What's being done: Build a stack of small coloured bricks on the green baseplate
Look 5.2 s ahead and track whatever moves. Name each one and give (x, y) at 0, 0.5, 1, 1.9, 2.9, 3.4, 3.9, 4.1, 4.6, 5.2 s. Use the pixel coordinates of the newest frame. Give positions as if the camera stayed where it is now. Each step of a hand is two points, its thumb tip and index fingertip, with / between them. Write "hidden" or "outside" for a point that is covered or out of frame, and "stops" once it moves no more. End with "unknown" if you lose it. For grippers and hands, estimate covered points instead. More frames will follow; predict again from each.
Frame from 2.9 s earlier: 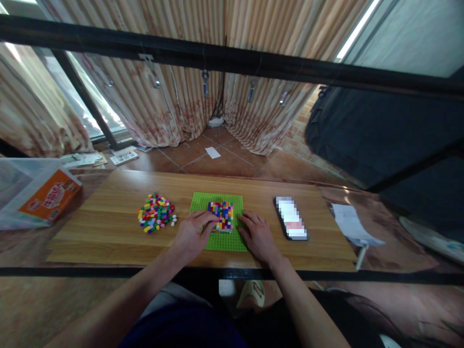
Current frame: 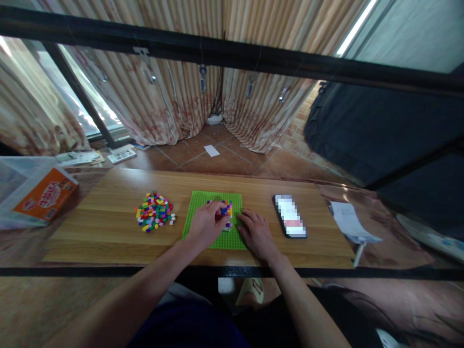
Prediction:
small white brick: (171, 222) (171, 222) (171, 222) (171, 222) (171, 222) (171, 222) (171, 223) (173, 220) (191, 225) (224, 219)
left hand: (229, 217)/(226, 212) (229, 217)/(226, 212) (231, 227)/(227, 211) (231, 226)/(231, 210) (229, 226)/(232, 208) (161, 227)/(164, 222) (170, 227)/(169, 226) (174, 224)/(171, 226) (192, 226)/(192, 229) (225, 219)/(228, 219)

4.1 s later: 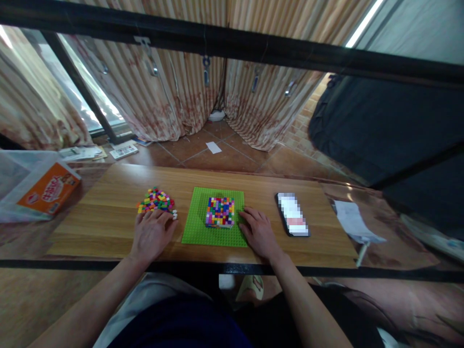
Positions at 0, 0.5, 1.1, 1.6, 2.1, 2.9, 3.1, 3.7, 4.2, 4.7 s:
small white brick: (175, 217) (193, 221) (226, 216) (225, 216) (224, 215) hidden hidden hidden hidden hidden
left hand: (176, 220)/(172, 222) (194, 222)/(194, 225) (227, 216)/(230, 216) (226, 216)/(229, 217) (225, 217)/(227, 216) (227, 222)/(231, 222) stops

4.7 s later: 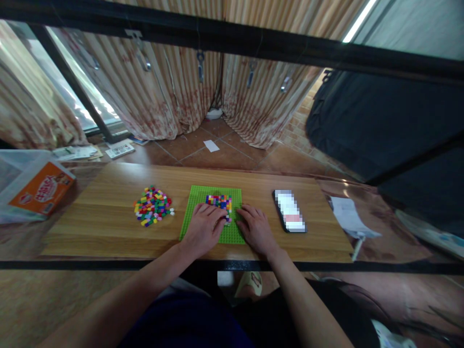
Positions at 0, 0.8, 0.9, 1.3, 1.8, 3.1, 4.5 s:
small white brick: (173, 213) (173, 213) (173, 213) (173, 213) (173, 213) (173, 213) (182, 212)
left hand: (226, 220)/(227, 218) (225, 216)/(226, 220) (225, 215)/(227, 219) (223, 215)/(227, 213) (220, 210)/(217, 194) (222, 213)/(221, 197) (182, 214)/(183, 216)

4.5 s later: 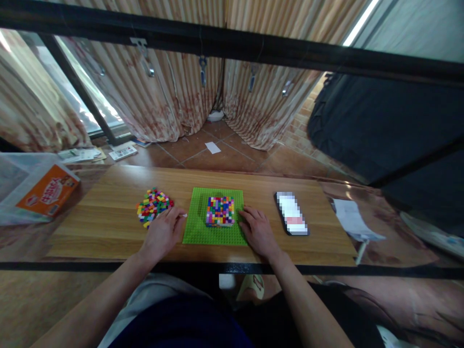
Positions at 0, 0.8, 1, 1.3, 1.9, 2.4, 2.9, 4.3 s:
small white brick: (184, 215) (224, 211) (223, 210) (223, 209) (224, 208) hidden hidden hidden
left hand: (184, 217)/(185, 218) (223, 216)/(226, 216) (222, 215)/(225, 214) (223, 216)/(225, 215) (227, 212)/(227, 213) (226, 213)/(226, 213) (226, 213)/(227, 214) (211, 218)/(214, 220)

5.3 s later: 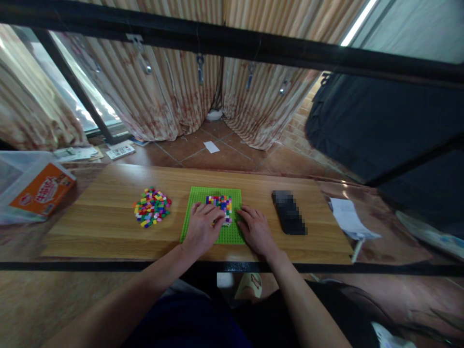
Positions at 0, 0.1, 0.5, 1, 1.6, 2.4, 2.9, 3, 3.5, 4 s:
small green brick: hidden hidden hidden hidden hidden hidden (173, 209) (173, 209) (173, 210) (214, 219)
left hand: (225, 217)/(225, 220) (224, 217)/(225, 221) (222, 221)/(227, 221) (221, 225)/(228, 221) (167, 222)/(170, 217) (169, 212)/(170, 210) (172, 211)/(174, 212) (173, 211)/(174, 212) (173, 211)/(175, 212) (213, 220)/(215, 221)

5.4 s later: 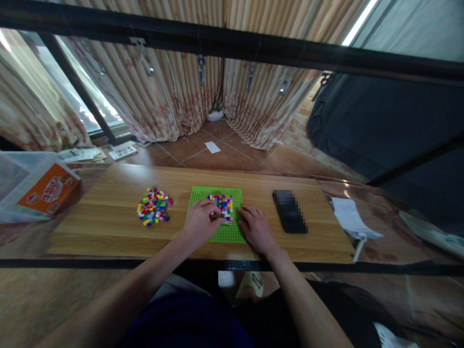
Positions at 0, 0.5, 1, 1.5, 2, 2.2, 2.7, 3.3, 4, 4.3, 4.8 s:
small purple brick: hidden hidden hidden hidden (168, 219) (172, 220) (217, 221) (224, 218) (222, 217) (223, 211) hidden
left hand: (223, 218)/(221, 219) (225, 212)/(220, 219) (225, 214)/(221, 218) (172, 219)/(178, 216) (166, 220)/(169, 219) (171, 220)/(174, 220) (216, 223)/(218, 222) (225, 219)/(225, 220) (223, 220)/(223, 223) (225, 214)/(223, 213) (226, 214)/(225, 206)

